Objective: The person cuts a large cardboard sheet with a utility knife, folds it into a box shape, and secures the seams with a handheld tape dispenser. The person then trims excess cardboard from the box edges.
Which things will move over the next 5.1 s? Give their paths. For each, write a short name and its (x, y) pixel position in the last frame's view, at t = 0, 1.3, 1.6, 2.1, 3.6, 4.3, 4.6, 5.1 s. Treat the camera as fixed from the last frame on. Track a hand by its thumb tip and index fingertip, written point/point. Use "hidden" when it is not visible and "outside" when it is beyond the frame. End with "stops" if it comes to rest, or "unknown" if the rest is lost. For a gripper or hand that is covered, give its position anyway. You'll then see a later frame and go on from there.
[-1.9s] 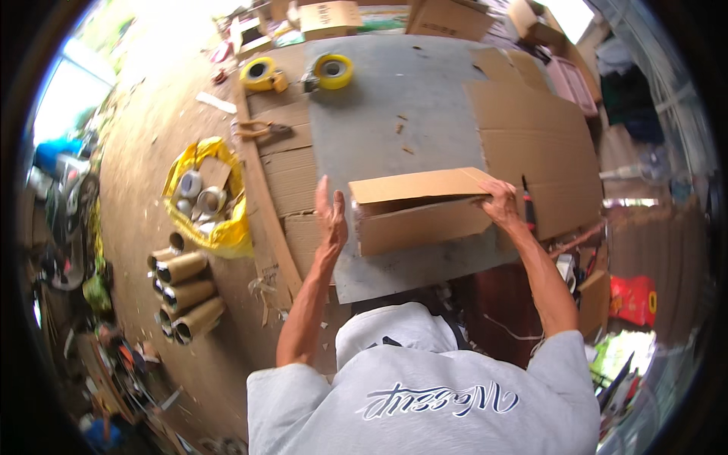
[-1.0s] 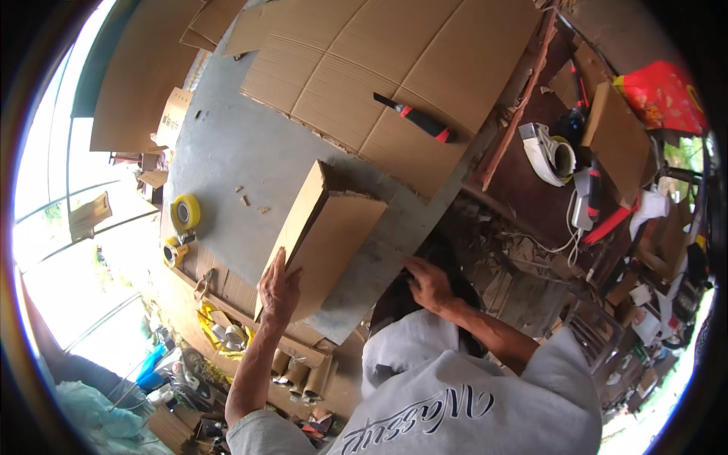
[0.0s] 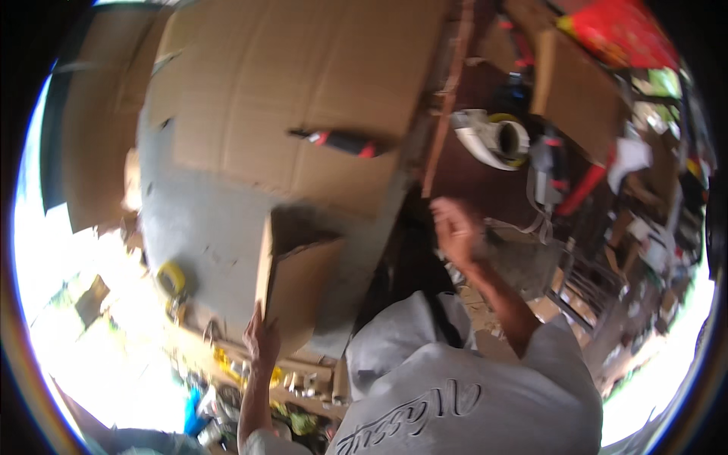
folded triangular cardboard box: (293, 273) (311, 286) (312, 290) (307, 302) (291, 324) (290, 316) stops
white handheld tape dispenser: (494, 139) (494, 139) (489, 134) (417, 239) (314, 343) (302, 361) (304, 362) (309, 364)
left hand: (277, 322)/(261, 301) (290, 322)/(279, 308) (292, 322)/(279, 310) (297, 317)/(286, 312) (292, 315)/(295, 316) (269, 301)/(273, 301) (280, 303)/(280, 308) (281, 308)/(280, 302)
right hand: (445, 212)/(441, 200) (530, 163)/(545, 148) (483, 154)/(500, 136) (423, 252)/(425, 237) (334, 348)/(333, 332) (317, 361)/(326, 351) (317, 363)/(328, 352) (320, 362)/(331, 353)

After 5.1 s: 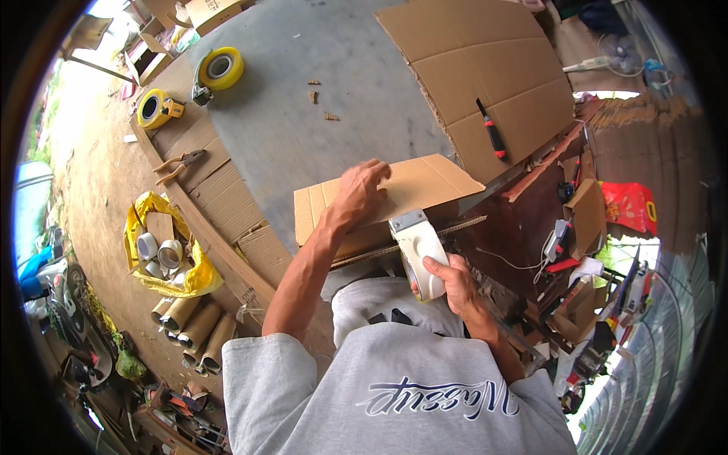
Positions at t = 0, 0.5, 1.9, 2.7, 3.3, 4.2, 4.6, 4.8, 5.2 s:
folded triangular cardboard box: (389, 205) (386, 208) (392, 214) (375, 210) (375, 210) (379, 190) (383, 194) (388, 213) (406, 203)
white handheld tape dispenser: (421, 253) (417, 251) (404, 266) (414, 229) (429, 232) (411, 245) (439, 262) (462, 260) (470, 244)
left hand: (385, 189)/(383, 184) (382, 240)/(386, 205) (377, 226)/(380, 204) (289, 250)/(276, 238) (304, 241)/(288, 231) (392, 196)/(385, 178) (400, 188)/(395, 174) (435, 201)/(426, 182) (449, 206)/(443, 217)
right hand: (425, 258)/(416, 262) (424, 252)/(413, 260) (413, 261)/(416, 281) (421, 217)/(415, 223) (435, 216)/(425, 220) (401, 225)/(406, 226) (438, 266)/(436, 263) (456, 277)/(461, 258) (472, 263)/(469, 241)

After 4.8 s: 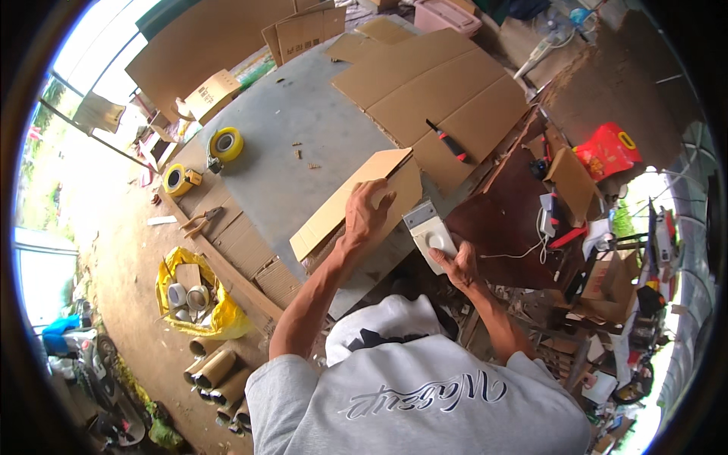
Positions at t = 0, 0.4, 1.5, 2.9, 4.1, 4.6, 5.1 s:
folded triangular cardboard box: (357, 213) (368, 200) (358, 207) (357, 207) (351, 214) (356, 212) (360, 211)
white handheld tape dispenser: (431, 235) (430, 222) (413, 206) (425, 220) (361, 282) (360, 266) (360, 264)
left hand: (393, 195)/(384, 184) (404, 194)/(406, 207) (369, 185)/(371, 170) (397, 185)/(387, 172) (336, 255)/(341, 261) (311, 217)/(311, 217) (307, 250)/(307, 228)
right hand: (430, 250)/(436, 239) (440, 234)/(438, 223) (416, 204)/(418, 213) (408, 204)/(414, 209) (371, 291)/(375, 289) (367, 269)/(367, 276) (367, 263)/(368, 273)

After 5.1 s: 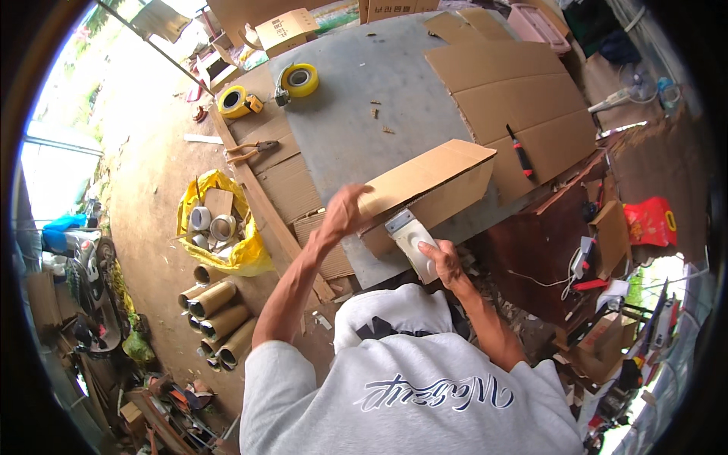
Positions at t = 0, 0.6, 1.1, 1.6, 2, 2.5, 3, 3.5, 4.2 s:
white handheld tape dispenser: (414, 245) (418, 264) (419, 253) (415, 257) (414, 253) (438, 270) (425, 293) (388, 287) (329, 291)
left hand: (361, 212)/(368, 190) (381, 230)/(393, 199) (401, 221)/(395, 201) (403, 216)/(392, 201) (402, 216)/(391, 202) (374, 222)/(370, 207) (404, 254)/(408, 260) (376, 252)/(377, 257) (323, 256)/(321, 257)
right hand: (423, 246)/(417, 255) (426, 262)/(424, 269) (421, 244)/(435, 263) (416, 252)/(426, 266) (407, 247)/(419, 257) (438, 283)/(437, 275) (430, 316)/(438, 300) (390, 310)/(402, 299) (329, 304)/(346, 303)

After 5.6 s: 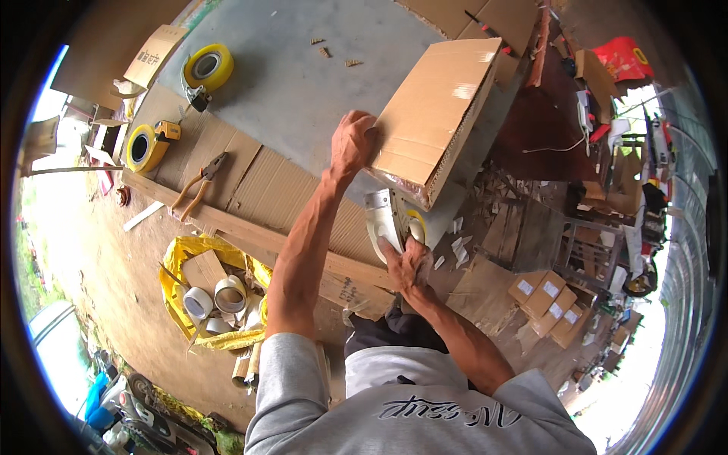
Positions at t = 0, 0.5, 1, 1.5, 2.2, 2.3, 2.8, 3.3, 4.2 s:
folded triangular cardboard box: (441, 116) (439, 120) (442, 118) (438, 111) (427, 106) (444, 110) (446, 122) stops
white handheld tape dispenser: (392, 224) (396, 233) (475, 239) (510, 186) (496, 228) (498, 227) (490, 260) (461, 278) (409, 233)
left hand: (384, 128)/(376, 110) (419, 179)/(416, 114) (418, 182)/(418, 116) (428, 176)/(406, 120) (375, 149)/(378, 158) (405, 160)/(399, 168) (475, 225)/(473, 222) (438, 255)/(439, 257) (378, 130)/(376, 134)
right hand: (383, 249)/(388, 240) (376, 249)/(393, 256) (455, 252)/(468, 247) (484, 182)/(492, 191) (503, 237)/(494, 236) (505, 242)/(497, 236) (502, 284)/(498, 258) (468, 302)/(474, 281) (403, 252)/(419, 254)

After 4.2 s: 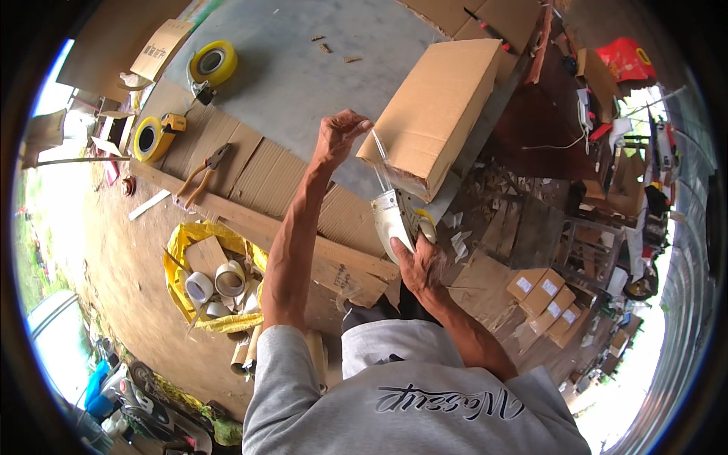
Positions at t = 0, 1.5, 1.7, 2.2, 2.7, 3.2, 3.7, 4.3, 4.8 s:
folded triangular cardboard box: (437, 116) (445, 110) (442, 107) (441, 103) (447, 107) (450, 104) (443, 103) (429, 93) (423, 98)
white handheld tape dispenser: (399, 223) (466, 200) (468, 200) (471, 187) (458, 169) (458, 169) (475, 187) (461, 179) (489, 191)
left hand: (370, 124)/(368, 127) (420, 181)/(419, 119) (419, 179)/(420, 118) (416, 172)/(415, 115) (416, 183)/(414, 120) (423, 182)/(412, 122) (417, 174)/(418, 116) (424, 168)/(413, 114) (380, 136)/(360, 120)
right hand: (393, 240)/(409, 243) (448, 210)/(463, 203) (450, 208)/(463, 205) (466, 201)/(476, 190) (466, 187)/(469, 172) (465, 184)/(469, 171) (460, 187)/(467, 192) (437, 176)/(444, 173) (482, 183)/(490, 197)

